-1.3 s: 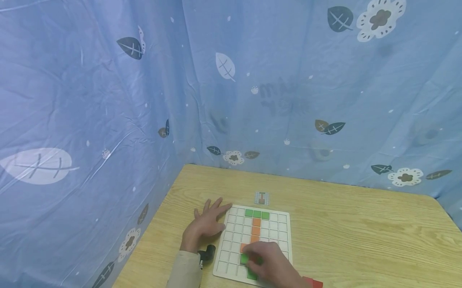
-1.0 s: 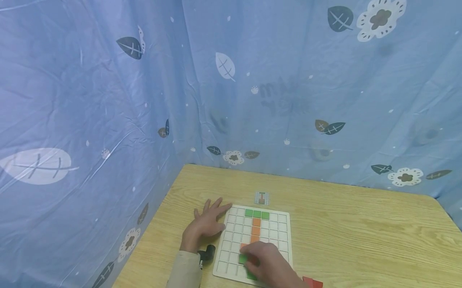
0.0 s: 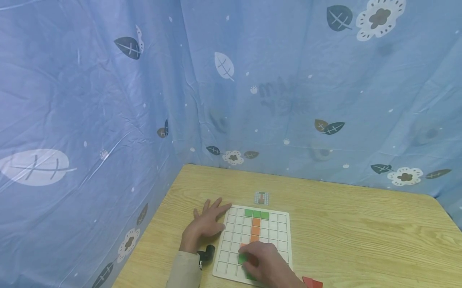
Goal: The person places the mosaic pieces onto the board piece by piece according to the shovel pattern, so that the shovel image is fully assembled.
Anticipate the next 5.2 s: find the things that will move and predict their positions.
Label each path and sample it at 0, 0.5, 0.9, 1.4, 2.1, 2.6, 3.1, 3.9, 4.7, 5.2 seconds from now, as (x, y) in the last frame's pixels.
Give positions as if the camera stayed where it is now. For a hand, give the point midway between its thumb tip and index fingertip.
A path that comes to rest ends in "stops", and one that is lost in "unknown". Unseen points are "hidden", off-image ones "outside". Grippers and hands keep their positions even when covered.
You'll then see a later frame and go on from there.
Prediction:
red quarter-circle tile: (318, 284) (318, 284) (318, 284) (318, 284) (317, 284) (317, 284) (317, 282) (290, 271) (264, 273) (262, 274)
right hand: (243, 261) (254, 265) (291, 273) (317, 281) outside (307, 287) (309, 286) (286, 273) (259, 277) (259, 278)

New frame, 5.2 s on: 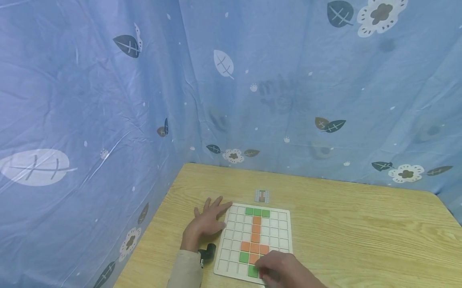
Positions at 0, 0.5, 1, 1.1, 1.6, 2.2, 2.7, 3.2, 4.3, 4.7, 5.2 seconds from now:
red quarter-circle tile: (308, 279) (308, 279) (308, 279) (308, 279) (308, 279) (308, 279) (308, 279) (308, 279) (308, 279) (301, 265) (271, 263)
right hand: (260, 276) (259, 275) (258, 275) (259, 275) (268, 269) (297, 259) (312, 267) (306, 274) (308, 280) (302, 268) (273, 266)

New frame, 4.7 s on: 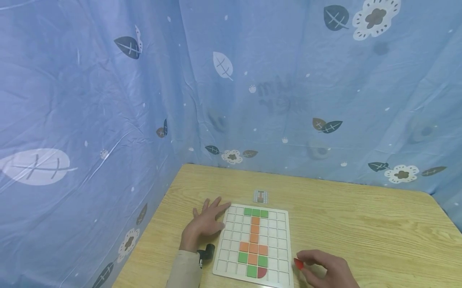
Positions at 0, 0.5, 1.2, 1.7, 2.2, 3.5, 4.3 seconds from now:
red quarter-circle tile: (299, 264) (270, 263) (246, 267) stops
right hand: (300, 267) (271, 265) (245, 271) (242, 274) stops

